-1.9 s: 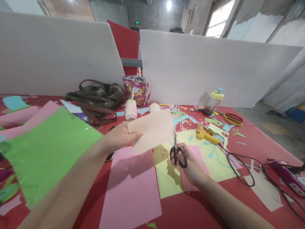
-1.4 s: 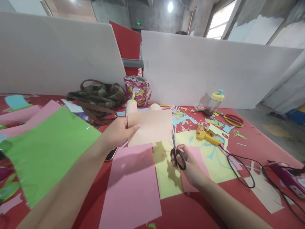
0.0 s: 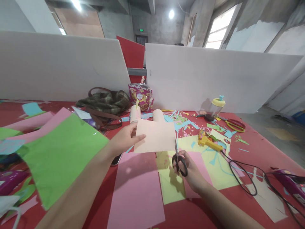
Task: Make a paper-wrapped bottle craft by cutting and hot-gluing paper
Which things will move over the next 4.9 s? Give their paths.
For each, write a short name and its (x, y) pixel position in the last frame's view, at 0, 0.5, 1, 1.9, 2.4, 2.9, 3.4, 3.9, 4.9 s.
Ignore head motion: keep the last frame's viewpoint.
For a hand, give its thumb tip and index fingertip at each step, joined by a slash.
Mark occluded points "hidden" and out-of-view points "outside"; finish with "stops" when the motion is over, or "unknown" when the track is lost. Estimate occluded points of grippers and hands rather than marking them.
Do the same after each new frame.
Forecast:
black-handled scissors: (178, 158) (177, 158) (177, 156) (169, 160) (164, 167) (160, 170) stops
beige paper sheet: (155, 136) (155, 136) (155, 138) (151, 133) (147, 141) (142, 143) (142, 144) (143, 140) (149, 138)
left hand: (148, 136)/(148, 125) (145, 139)/(147, 128) (143, 141)/(145, 134) (138, 125)/(139, 122) (149, 153)/(149, 153) (151, 154)/(155, 154) (150, 155)/(154, 158) (149, 154)/(151, 154) (150, 155)/(150, 154)
right hand: (179, 160)/(180, 160) (180, 159)/(178, 161) (181, 157)/(177, 160) (171, 161)/(172, 164) (162, 166)/(167, 169) (159, 172)/(162, 173) (159, 172)/(162, 172) (158, 171)/(164, 173) (159, 172)/(164, 175)

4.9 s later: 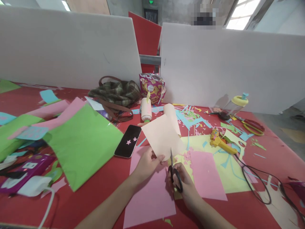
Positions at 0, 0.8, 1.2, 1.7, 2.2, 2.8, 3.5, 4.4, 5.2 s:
beige paper sheet: (163, 137) (168, 139) (168, 140) (170, 141) (174, 141) (174, 143) (179, 145) (178, 148) (182, 151)
left hand: (164, 155)/(163, 153) (161, 151)/(161, 146) (164, 156)/(163, 149) (163, 154)/(162, 149) (162, 153)/(161, 149) (163, 155)/(161, 151) (166, 159)/(166, 153) (163, 154)/(163, 150) (164, 157)/(163, 150)
right hand: (173, 173)/(177, 174) (170, 175)/(177, 176) (171, 174)/(175, 177) (170, 174)/(176, 176) (169, 176)/(174, 179) (175, 175)/(167, 180) (174, 176)/(171, 176) (171, 177)/(176, 179) (171, 175)/(177, 179)

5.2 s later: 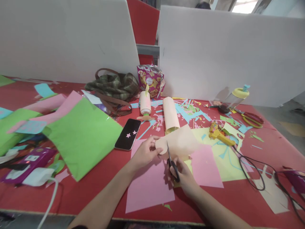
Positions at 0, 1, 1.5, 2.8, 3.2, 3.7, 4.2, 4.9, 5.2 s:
beige paper sheet: (181, 142) (178, 147) (178, 150) (180, 157) (177, 156) (177, 157) (176, 155) stops

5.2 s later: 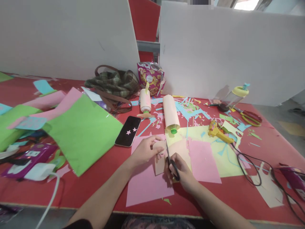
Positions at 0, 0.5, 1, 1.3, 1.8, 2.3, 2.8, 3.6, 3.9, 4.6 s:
black-handled scissors: (171, 161) (170, 161) (170, 161) (170, 161) (170, 160) (170, 161) (177, 156) (183, 151) (178, 150) (177, 155)
small beige paper circle: (160, 146) (158, 144) (159, 144) (159, 145) (160, 142) (159, 141) (159, 139) hidden hidden hidden
left hand: (164, 148)/(163, 143) (161, 146)/(160, 140) (160, 144)/(159, 140) (161, 145)/(160, 142) (158, 141)/(157, 137) (157, 139)/(155, 136) (155, 136)/(154, 137) (157, 140)/(156, 139) (137, 131)/(131, 122) (138, 128)/(132, 119)
right hand: (170, 164)/(175, 165) (169, 164)/(175, 165) (168, 164)/(174, 165) (169, 164)/(175, 165) (169, 163)/(176, 165) (168, 164)/(176, 165) (177, 159)/(181, 162) (178, 156)/(185, 152) (179, 157)/(182, 155) (185, 160)/(180, 154)

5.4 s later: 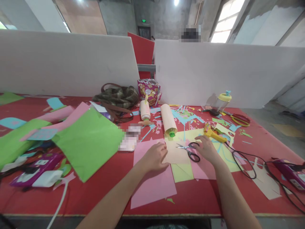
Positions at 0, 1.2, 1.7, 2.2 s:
yellow hot glue gun: (213, 134) (210, 131) (219, 126) (210, 127)
left hand: (168, 163)/(167, 157) (162, 154)/(164, 159) (163, 152)/(164, 152) (169, 161)/(174, 156)
right hand: (196, 145)/(194, 141) (213, 136)/(212, 129) (214, 126)/(216, 129) (208, 130)/(206, 129)

